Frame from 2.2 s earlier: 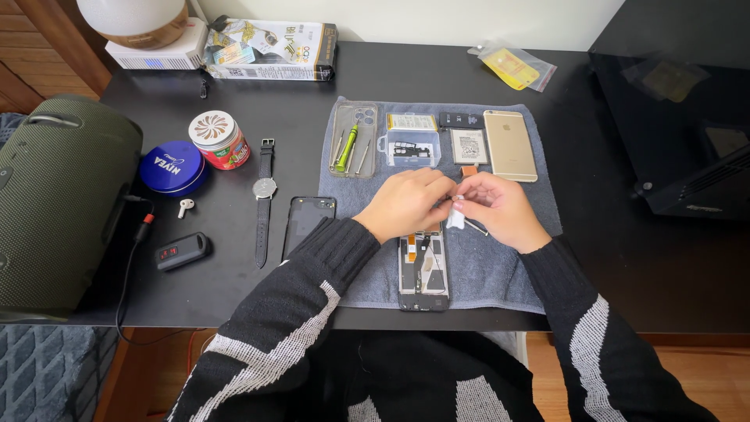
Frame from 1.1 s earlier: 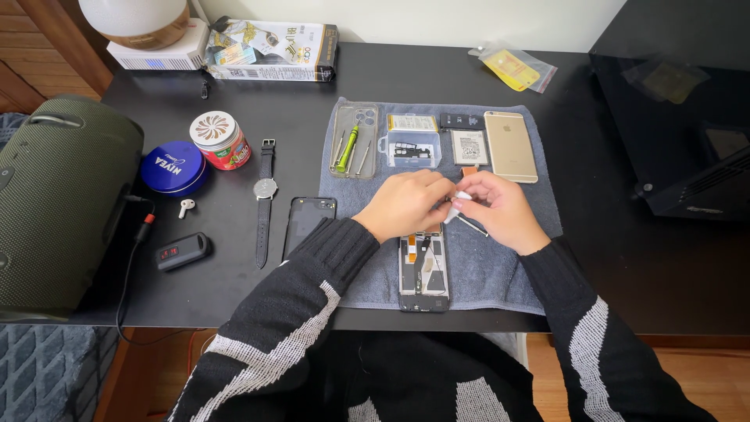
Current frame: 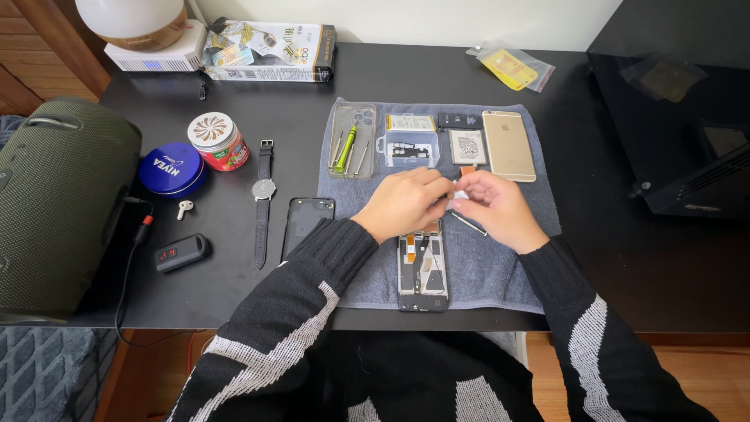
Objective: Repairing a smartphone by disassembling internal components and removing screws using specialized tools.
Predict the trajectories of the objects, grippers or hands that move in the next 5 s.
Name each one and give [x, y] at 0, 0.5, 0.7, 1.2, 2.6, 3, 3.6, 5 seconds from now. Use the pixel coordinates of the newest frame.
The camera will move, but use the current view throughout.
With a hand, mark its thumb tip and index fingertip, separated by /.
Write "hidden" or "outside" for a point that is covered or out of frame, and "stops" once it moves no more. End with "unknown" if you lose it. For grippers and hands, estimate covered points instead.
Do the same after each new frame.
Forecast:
left hand: [445, 199]/[441, 196] [448, 201]/[443, 199] [448, 201]/[444, 200] [448, 199]/[444, 199] [436, 187]/[437, 186] [396, 204]/[397, 201] [396, 208]/[400, 211] [399, 215]/[399, 217]

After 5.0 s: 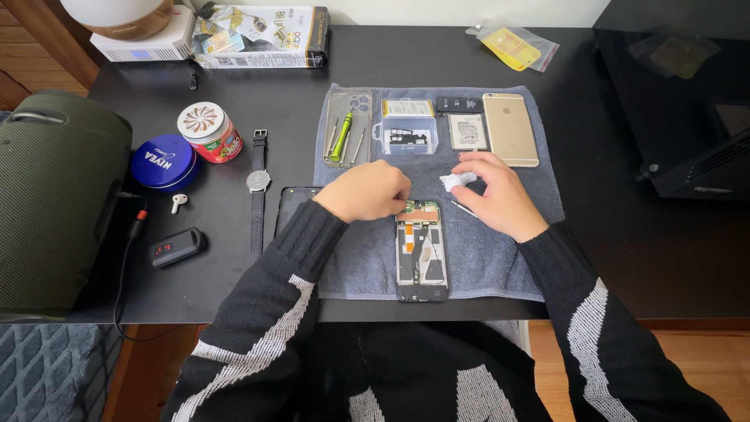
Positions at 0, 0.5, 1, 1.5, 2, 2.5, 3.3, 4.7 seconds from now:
left hand: [399, 204]/[399, 206] [396, 204]/[397, 209] [401, 208]/[398, 203] [399, 209]/[398, 204] [397, 214]/[400, 208] [398, 210]/[402, 207] [391, 178]/[393, 175] [436, 195]/[436, 194]
right hand: [455, 194]/[452, 174] [455, 196]/[451, 176] [455, 197]/[451, 176] [454, 197]/[450, 177] [454, 197]/[451, 176] [462, 188]/[460, 167] [458, 190]/[456, 171] [449, 202]/[442, 193]

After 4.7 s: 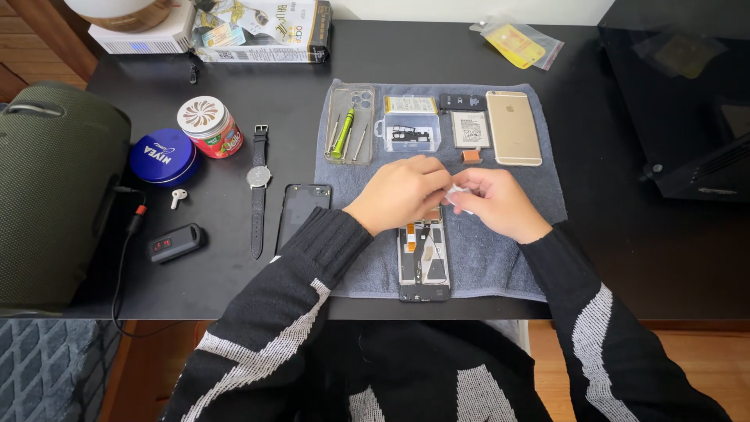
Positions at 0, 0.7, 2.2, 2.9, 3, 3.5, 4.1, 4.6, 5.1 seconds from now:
left hand: [440, 192]/[440, 191] [441, 187]/[452, 175] [446, 184]/[448, 186] [447, 186]/[447, 183] [446, 188]/[446, 184] [443, 190]/[440, 188] stops
right hand: [452, 199]/[445, 190] [450, 194]/[447, 188] [452, 187]/[446, 188] [462, 177]/[455, 179] [457, 178]/[447, 181] [454, 192]/[447, 189] stops

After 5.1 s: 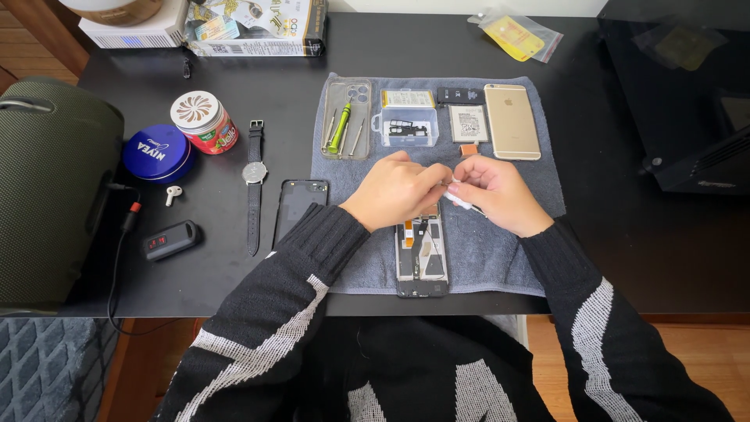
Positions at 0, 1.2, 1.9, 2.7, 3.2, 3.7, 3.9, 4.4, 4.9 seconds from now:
small white cleaning wipe: [458, 198] [459, 199] [460, 200] [461, 189] [459, 193] [467, 179] stops
left hand: [441, 185]/[438, 185] [440, 185]/[438, 184] [441, 184]/[439, 182] [440, 181]/[439, 175] [440, 182]/[437, 179] [409, 188]/[403, 189] [412, 198]/[406, 195] [409, 199]/[406, 200] [407, 199]/[408, 206]

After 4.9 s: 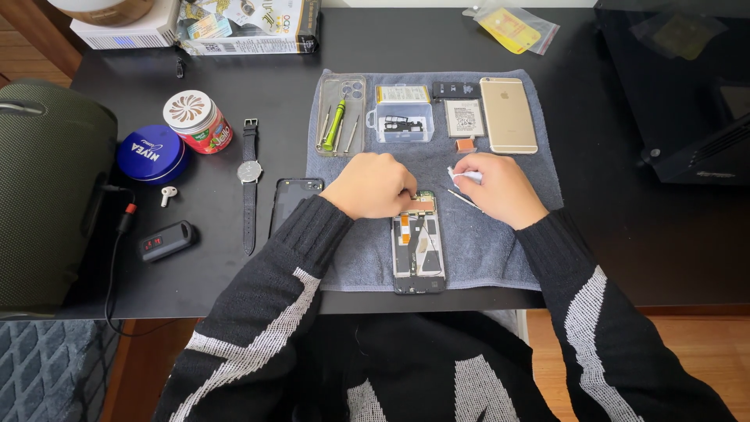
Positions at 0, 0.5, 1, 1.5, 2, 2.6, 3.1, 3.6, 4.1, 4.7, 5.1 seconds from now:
small white cleaning wipe: [463, 175] [463, 174] [462, 175] [462, 175] [464, 176] [441, 165] stops
left hand: [404, 195]/[405, 201] [403, 196]/[403, 204] [404, 196]/[403, 203] [406, 199]/[403, 210] [398, 188]/[400, 194] [389, 174]/[389, 176] [391, 160]/[387, 161] [404, 120]/[410, 121] [408, 131]/[410, 122] [404, 109]/[425, 117] [409, 117]/[421, 113]
right hand: [461, 181]/[455, 172] [460, 180]/[455, 172] [459, 182]/[454, 171] [459, 183]/[454, 171] [461, 184]/[455, 172] [464, 172]/[455, 153] [460, 176]/[459, 170] stops

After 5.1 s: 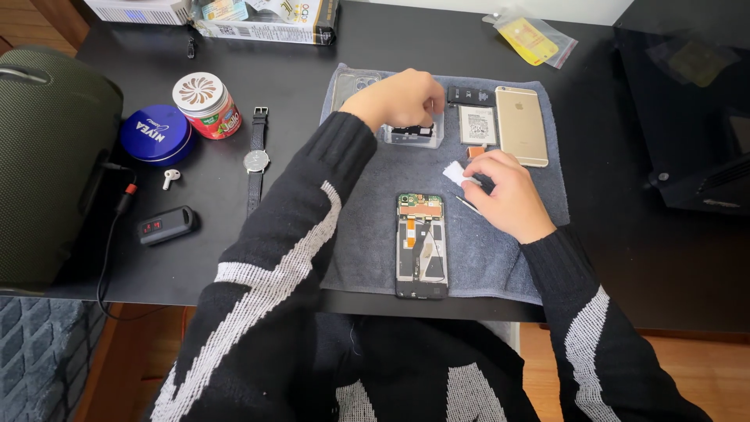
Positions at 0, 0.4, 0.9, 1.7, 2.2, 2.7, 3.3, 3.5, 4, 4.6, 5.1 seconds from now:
small white cleaning wipe: [455, 172] [455, 172] [455, 172] [455, 172] [455, 172] [455, 172] [455, 172] [455, 172] [455, 172] [462, 180] [514, 177]
black plastic motherboard cover: [411, 129] [429, 133] [428, 194] [419, 204] [418, 204] [421, 206] [421, 206] [420, 205] [424, 208] [426, 206] [421, 191]
opened smartphone with exposed internals: [421, 245] [421, 245] [421, 245] [421, 245] [421, 245] [421, 245] [421, 245] [421, 245] [421, 245] [421, 245] [416, 227]
left hand: [422, 119]/[434, 116] [431, 120]/[443, 100] [442, 181]/[454, 153] [410, 195]/[412, 177] [407, 204]/[413, 183] [405, 209]/[414, 189] [405, 208]/[423, 194] [405, 208]/[427, 196] [408, 210]/[429, 194] [413, 220]/[427, 191] [409, 200]/[422, 185]
right hand: [468, 184]/[466, 180] [470, 183]/[466, 167] [445, 204]/[446, 177] [437, 222]/[439, 196] [435, 221]/[434, 194] [438, 219]/[436, 204] [440, 218]/[432, 196] [440, 219]/[435, 200] [453, 191]/[446, 188] [474, 186]/[473, 184] [522, 163]/[524, 161]

